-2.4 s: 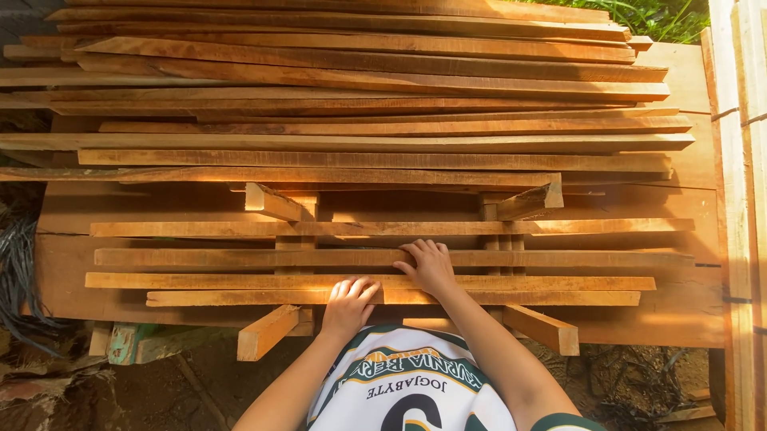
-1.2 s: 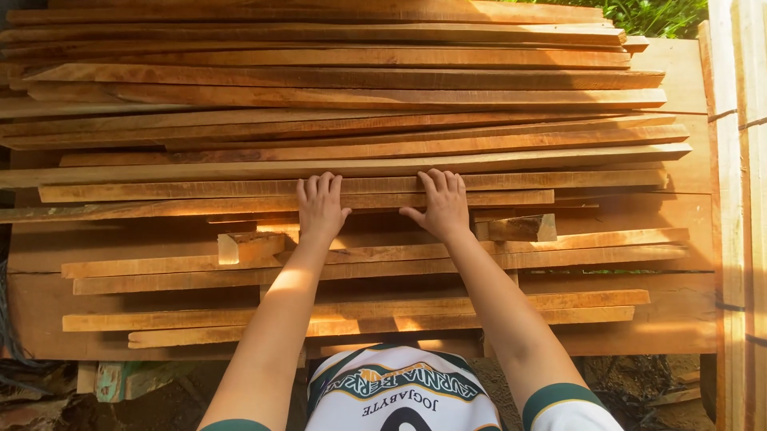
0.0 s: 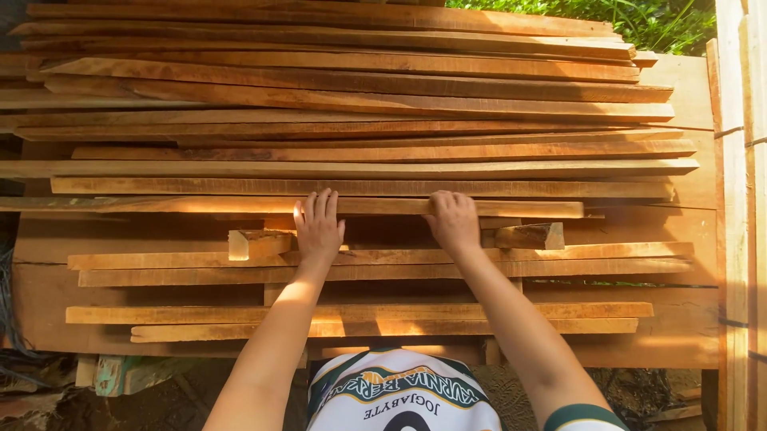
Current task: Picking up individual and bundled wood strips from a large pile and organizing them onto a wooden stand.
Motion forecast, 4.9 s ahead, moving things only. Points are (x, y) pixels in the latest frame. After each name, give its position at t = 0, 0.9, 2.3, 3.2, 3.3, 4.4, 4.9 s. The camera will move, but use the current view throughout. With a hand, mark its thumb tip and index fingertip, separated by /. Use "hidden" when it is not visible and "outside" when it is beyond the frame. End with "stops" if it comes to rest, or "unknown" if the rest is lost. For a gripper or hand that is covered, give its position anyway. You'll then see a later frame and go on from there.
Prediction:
wood strip with dark bark edge: (288, 206) (361, 221) (356, 342) (354, 343) (353, 327) (360, 312) (362, 312)
left hand: (341, 224)/(335, 193) (394, 221)/(382, 186) (352, 335)/(354, 312) (356, 333)/(356, 314) (359, 316)/(358, 296) (363, 314)/(348, 292) (363, 309)/(348, 286)
right hand: (430, 218)/(434, 198) (452, 237)/(462, 205) (407, 337)/(411, 316) (410, 337)/(413, 317) (409, 319)/(413, 297) (407, 307)/(418, 289) (405, 303)/(411, 287)

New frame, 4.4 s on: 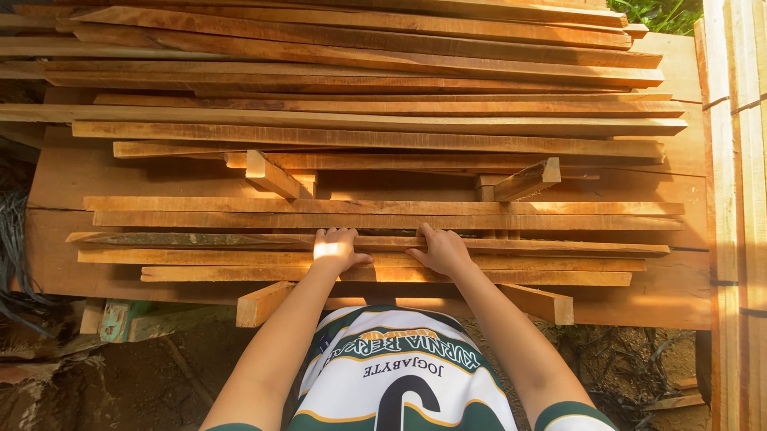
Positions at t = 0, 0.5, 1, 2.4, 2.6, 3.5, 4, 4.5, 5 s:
left hand: (369, 260)/(355, 241) (369, 255)/(355, 235) (371, 266)/(353, 242) (373, 262)/(356, 233) (374, 261)/(357, 232) (373, 263)/(350, 238) (379, 285)/(359, 239) (351, 280)/(365, 246) (375, 231)/(362, 202)
right hand: (412, 253)/(423, 237) (411, 249)/(416, 236) (405, 253)/(421, 244) (410, 251)/(415, 233) (409, 251)/(416, 234) (405, 249)/(416, 242) (396, 252)/(420, 246) (397, 251)/(418, 246) (419, 228)/(430, 210)

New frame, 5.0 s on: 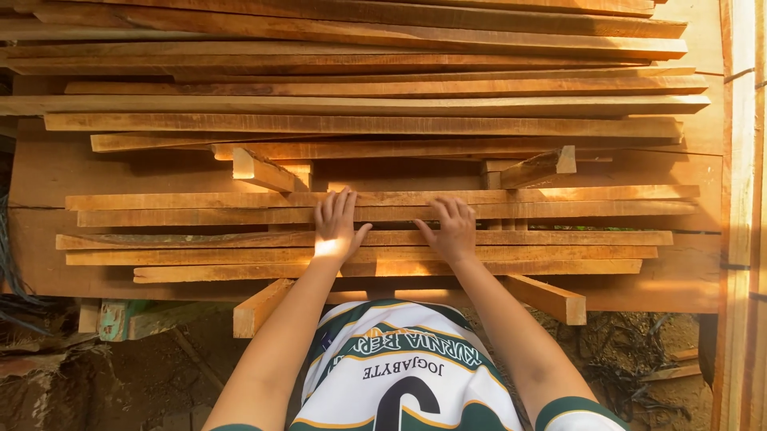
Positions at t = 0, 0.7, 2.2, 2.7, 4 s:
long orange-brown wood strip: (383, 199) (398, 220) (396, 280) (391, 275) (389, 273)
left hand: (371, 224)/(356, 194) (363, 230)/(359, 213) (367, 288)/(364, 271) (368, 284)/(368, 265) (374, 283)/(372, 263)
right hand: (416, 220)/(428, 202) (427, 234)/(436, 216) (422, 289)/(424, 269) (408, 284)/(413, 268) (399, 283)/(401, 262)

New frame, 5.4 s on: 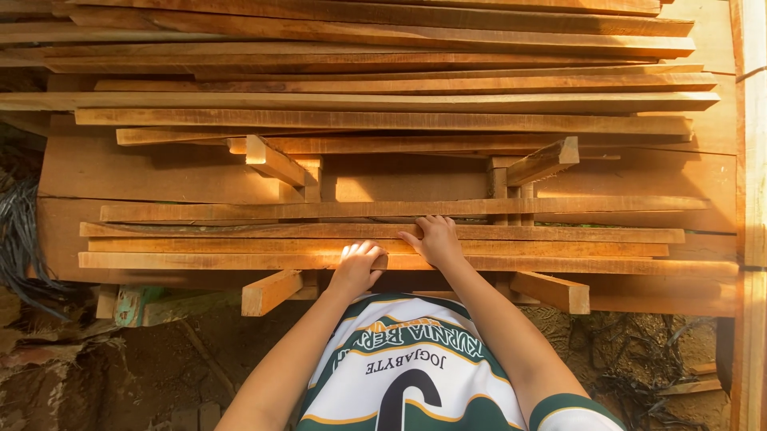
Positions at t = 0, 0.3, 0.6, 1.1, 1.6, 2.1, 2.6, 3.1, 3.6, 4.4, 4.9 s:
brown saw-marked wood strip: (400, 208) (400, 208) (400, 207) (399, 218) (401, 236) (400, 250) (400, 251) (396, 251) (406, 247) (401, 245) (399, 254)
left hand: (380, 273)/(382, 256) (380, 272)/(382, 255) (381, 273)/(382, 256) (383, 274)/(384, 256) (384, 249)/(371, 226) (381, 269)/(371, 240) (383, 270)/(369, 228) (384, 267)/(373, 230) (403, 278)/(400, 237) (392, 269)/(399, 234) (416, 237)/(404, 233)
right hand: (401, 234)/(416, 225) (401, 235)/(415, 224) (404, 213)/(417, 197) (406, 229)/(417, 210) (409, 248)/(407, 229) (409, 257)/(412, 243) (408, 263)/(414, 247) (398, 258)/(400, 242) (421, 224)/(432, 227) (406, 232)/(426, 227) (423, 190)/(431, 176)

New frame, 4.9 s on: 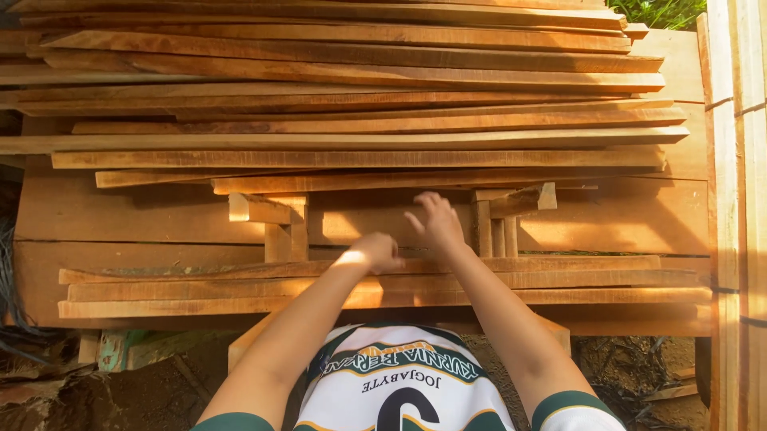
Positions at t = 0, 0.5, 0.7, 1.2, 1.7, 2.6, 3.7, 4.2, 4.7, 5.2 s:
long pale wood strip: (339, 141) (339, 141) (348, 145) (376, 150) (388, 225) (374, 267) stops
left hand: (402, 265)/(390, 260) (341, 165)/(330, 135) (341, 162)/(331, 139) (329, 160)/(317, 149) (366, 244)/(342, 228) (366, 292)/(353, 260) (364, 290)/(353, 263) (366, 287)/(356, 255) stops
right hand: (408, 217)/(416, 201) (407, 166)/(424, 129) (406, 159)/(421, 138) (449, 156)/(469, 144) (438, 227)/(457, 225) (411, 271)/(416, 258) (400, 283)/(405, 260) (399, 273)/(406, 254) stops

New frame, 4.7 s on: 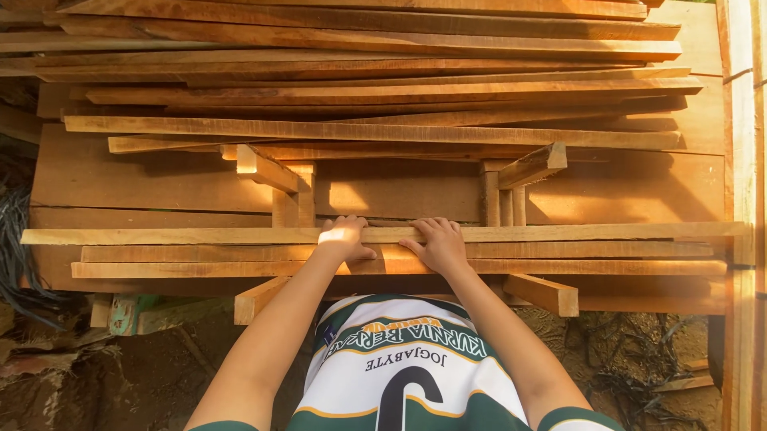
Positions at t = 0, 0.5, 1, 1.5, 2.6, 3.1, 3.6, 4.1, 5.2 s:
long pale wood strip: (383, 235) (383, 234) (385, 235) (387, 234) (389, 234) (391, 227) (397, 227) (398, 234) (389, 233)
left hand: (374, 256)/(365, 226) (375, 256)/(366, 226) (377, 262)/(366, 227) (374, 263)/(364, 226) (363, 248)/(362, 225) (365, 252)/(358, 219) (367, 253)/(359, 221) (369, 255)/(361, 225) (366, 280)/(362, 224)
right hand: (403, 242)/(412, 226) (405, 241)/(413, 226) (406, 241)/(414, 227) (405, 240)/(413, 227) (411, 246)/(419, 230) (401, 237)/(404, 219) (401, 238)/(404, 219) (406, 239)/(409, 226) (400, 219)/(418, 229)

